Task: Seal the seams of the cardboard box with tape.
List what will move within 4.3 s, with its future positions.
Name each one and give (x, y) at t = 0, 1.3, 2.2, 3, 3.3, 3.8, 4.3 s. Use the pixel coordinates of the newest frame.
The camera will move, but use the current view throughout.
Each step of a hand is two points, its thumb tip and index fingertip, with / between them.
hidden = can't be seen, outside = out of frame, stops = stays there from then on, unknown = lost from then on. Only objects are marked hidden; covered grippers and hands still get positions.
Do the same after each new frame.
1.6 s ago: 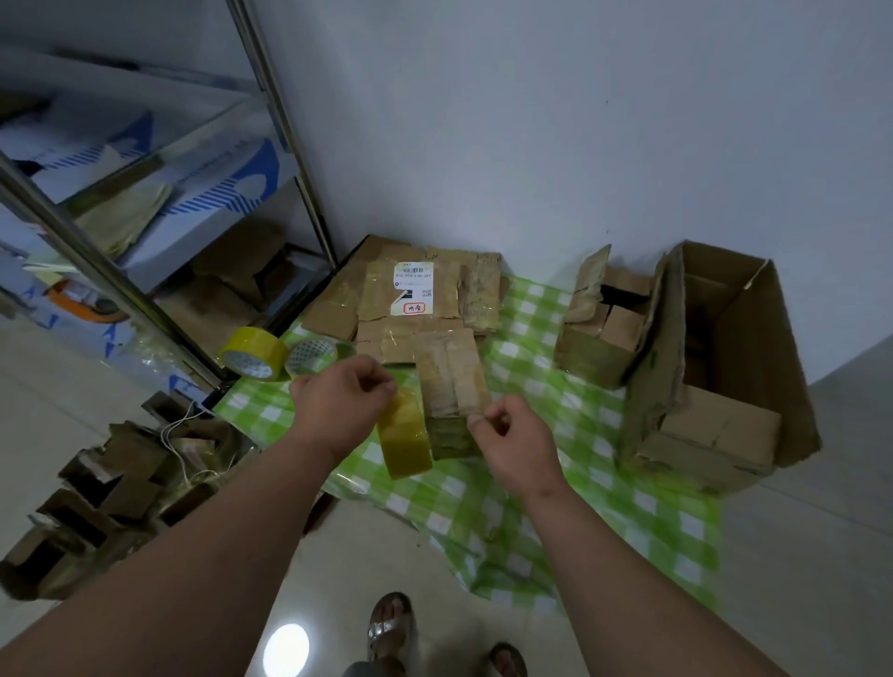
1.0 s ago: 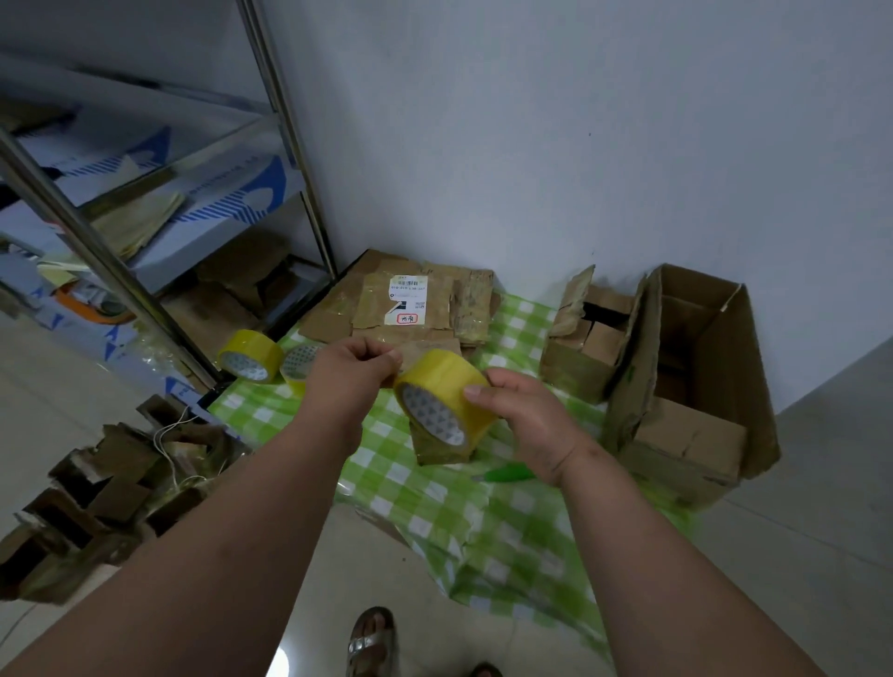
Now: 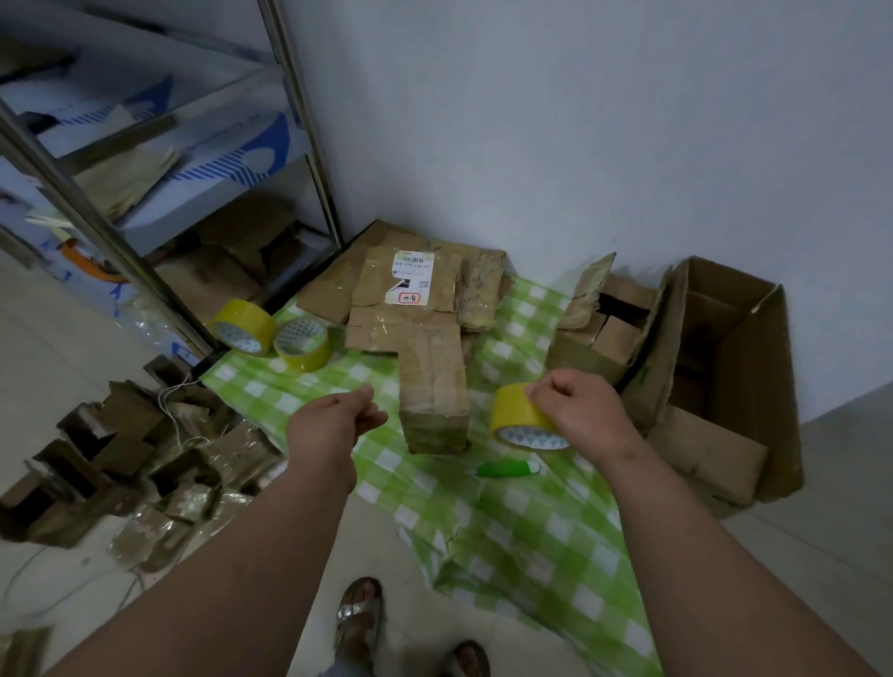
yellow tape roll: (529, 417) (488, 428) hidden hidden hidden hidden hidden
left hand: (374, 389)/(369, 403) (394, 406)/(398, 396) (404, 407)/(403, 406) (420, 407)/(397, 407) (411, 408)/(389, 414) (409, 411)/(437, 378) (416, 406)/(433, 379)
right hand: (525, 382)/(537, 406) (476, 413)/(475, 421) (459, 420)/(482, 423) (438, 412)/(471, 416) (454, 420)/(477, 423) (456, 418)/(444, 388) (449, 416)/(450, 377)

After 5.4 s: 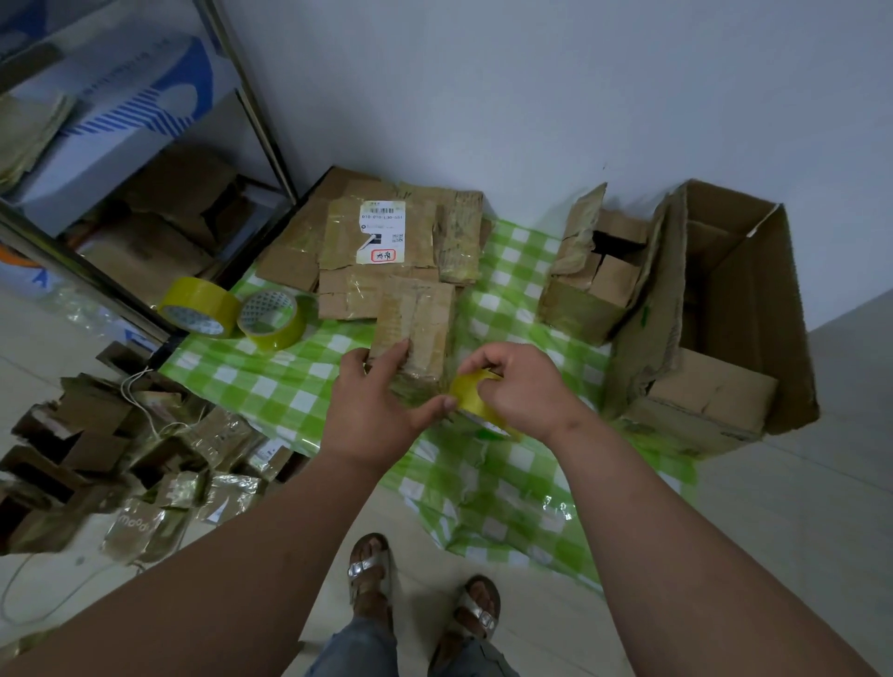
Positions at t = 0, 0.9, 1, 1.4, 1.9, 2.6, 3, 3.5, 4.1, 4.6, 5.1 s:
yellow tape roll: (479, 399) (443, 422) (427, 413) (413, 408) (420, 422) (415, 419) (429, 412) (430, 411) (432, 416) (432, 415) (420, 413)
small cardboard box with yellow and blue label: (414, 335) (458, 336) (448, 333) stops
green utility knife: hidden hidden (516, 426) (516, 426) (516, 426) (516, 426) (490, 423) (511, 403) (439, 376) (440, 369) (495, 400)
left hand: (455, 400)/(403, 342) (431, 379)/(412, 333) (416, 378)/(407, 338) (410, 350)/(404, 315) (407, 346)/(401, 314) (398, 387)/(395, 306) (406, 380)/(392, 304) stops
right hand: (484, 383)/(460, 373) (436, 395)/(446, 376) (429, 410)/(443, 388) (415, 410)/(412, 401) (422, 412)/(419, 417) (418, 429)/(410, 421) (480, 425)/(475, 407) (524, 415)/(519, 402) (440, 372)/(435, 364) (440, 362)/(442, 363) (509, 400)/(502, 393)

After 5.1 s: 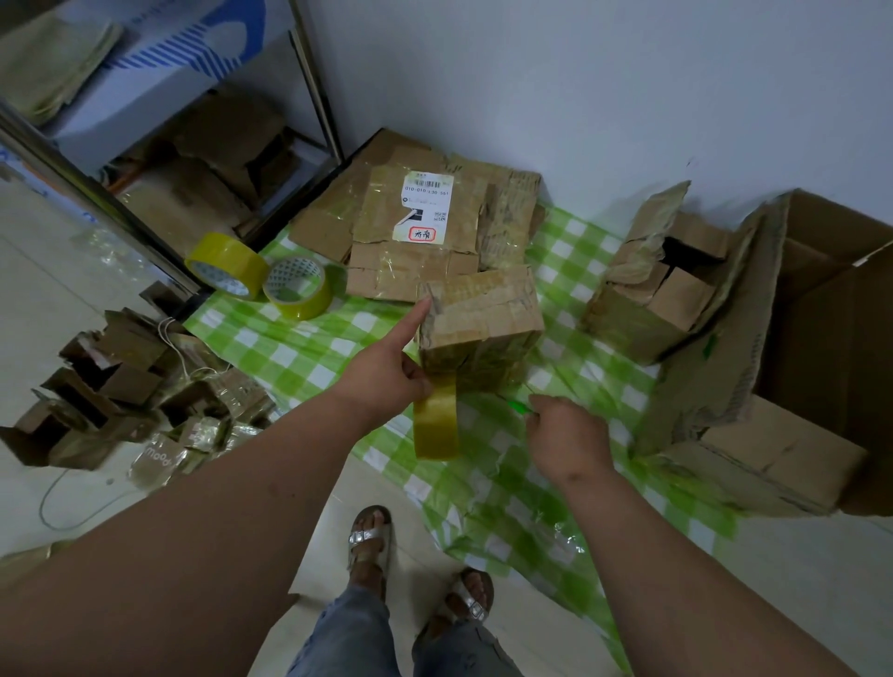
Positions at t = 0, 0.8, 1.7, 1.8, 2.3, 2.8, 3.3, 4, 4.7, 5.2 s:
yellow tape roll: (437, 416) (438, 419) (441, 422) (445, 422) (440, 425) (416, 428) (382, 419) (343, 360) (365, 359) (365, 359)
green utility knife: (520, 408) hidden hidden (541, 459) stops
left hand: (427, 383)/(428, 291) (426, 392)/(433, 289) (432, 390)/(417, 286) (433, 395)/(410, 295) (414, 392)/(419, 362) (402, 374)/(387, 357) (380, 381)/(384, 378) (342, 349)/(339, 353) (382, 303)/(385, 302) (432, 343)/(459, 297)
right hand: (536, 412)/(529, 403) (447, 340)/(471, 378) (450, 378)/(456, 387) (436, 398)/(448, 379) (418, 389)/(437, 357) (425, 376)/(422, 386) (399, 372)/(393, 385) (351, 366)/(355, 337) (449, 309)/(450, 316) (540, 315)/(548, 277)

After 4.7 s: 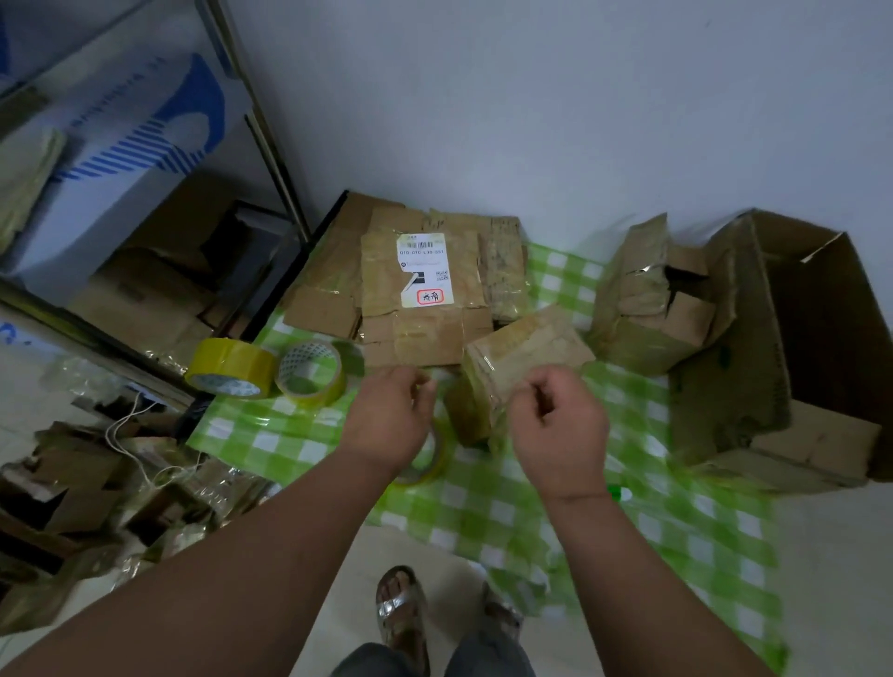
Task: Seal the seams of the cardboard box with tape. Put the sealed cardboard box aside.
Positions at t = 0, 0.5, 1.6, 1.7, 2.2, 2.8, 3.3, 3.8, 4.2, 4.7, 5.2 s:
small cardboard box with yellow and blue label: (523, 371) (525, 370) (548, 394) (546, 393) (550, 407) (547, 420) (557, 422) (574, 400) (583, 402) (646, 384) (667, 407)
left hand: (428, 380)/(425, 377) (488, 410)/(501, 358) (552, 410)/(523, 361) (553, 367)/(493, 347) (493, 364)/(484, 363) (509, 379)/(504, 390) (516, 368)/(514, 396) (542, 357)/(552, 371) (523, 421)/(536, 380) (667, 375)/(613, 368) (675, 433)/(639, 385)
right hand: (524, 383)/(519, 387) (582, 361)/(576, 323) (583, 363)/(575, 342) (580, 369)/(590, 329) (573, 385)/(586, 359) (595, 373)/(605, 350) (619, 375)/(610, 354) (652, 373)/(602, 389) (639, 422)/(621, 398) (612, 454)/(688, 401) (661, 470)/(711, 440)

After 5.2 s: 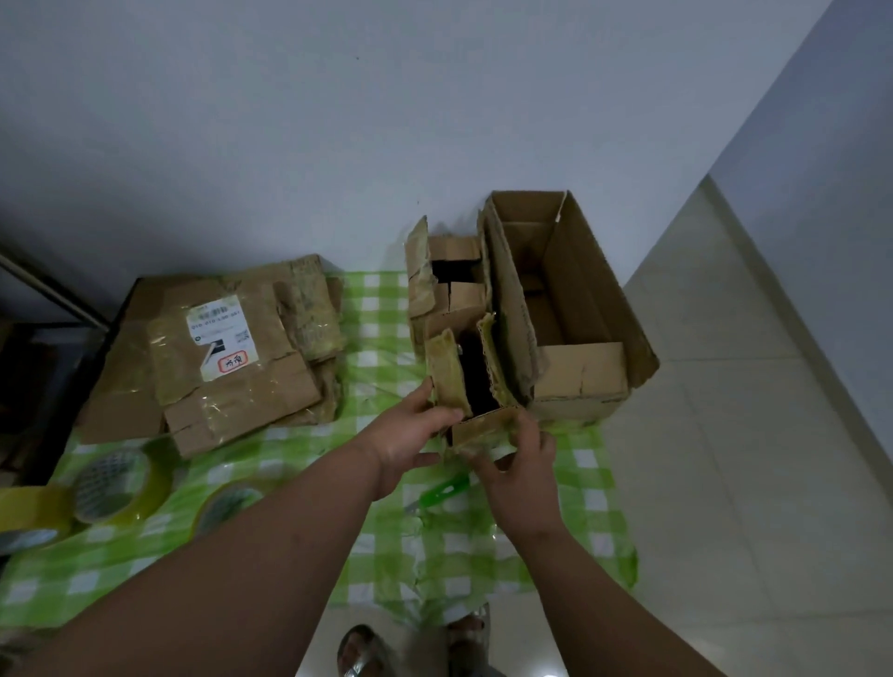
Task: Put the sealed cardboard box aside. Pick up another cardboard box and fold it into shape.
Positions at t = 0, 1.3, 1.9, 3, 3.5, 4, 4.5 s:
cardboard box with white and red label: (232, 366) (232, 366) (214, 361) (185, 334) (193, 330) (295, 368) (334, 442)
left hand: (460, 413)/(436, 378) (290, 399)/(282, 336) (154, 425)/(164, 361) (89, 315)/(67, 293) (100, 386)/(100, 360) (152, 353)/(174, 368) (254, 399)/(260, 417)
right hand: (467, 449)/(506, 404) (360, 408)/(346, 378) (264, 405)/(247, 353) (251, 316)/(276, 294) (278, 344)/(264, 352) (325, 364)/(322, 375) (352, 402)/(360, 399)

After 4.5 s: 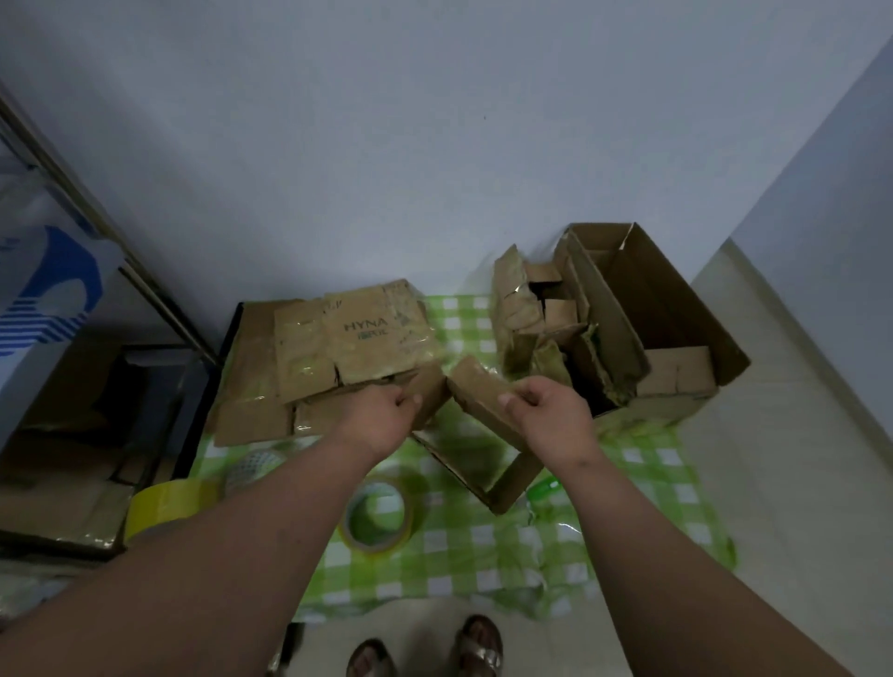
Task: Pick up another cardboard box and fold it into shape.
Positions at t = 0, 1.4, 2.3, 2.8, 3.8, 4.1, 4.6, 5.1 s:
cardboard box with white and red label: (479, 431) (465, 426) (465, 421) (466, 425) (455, 429) stops
left hand: (416, 393)/(412, 411) (430, 419)/(418, 420) (428, 450)/(396, 350) (415, 422)/(426, 401) (425, 428)/(426, 403) (425, 425)/(431, 405) (372, 473)/(366, 450) (344, 495)/(357, 476)
right hand: (502, 394)/(503, 392) (493, 419)/(498, 417) (507, 439)/(529, 348) (485, 446)/(496, 411) (495, 431)/(483, 420) (494, 438)/(485, 424) (494, 436)/(484, 415) (493, 439)/(479, 420)

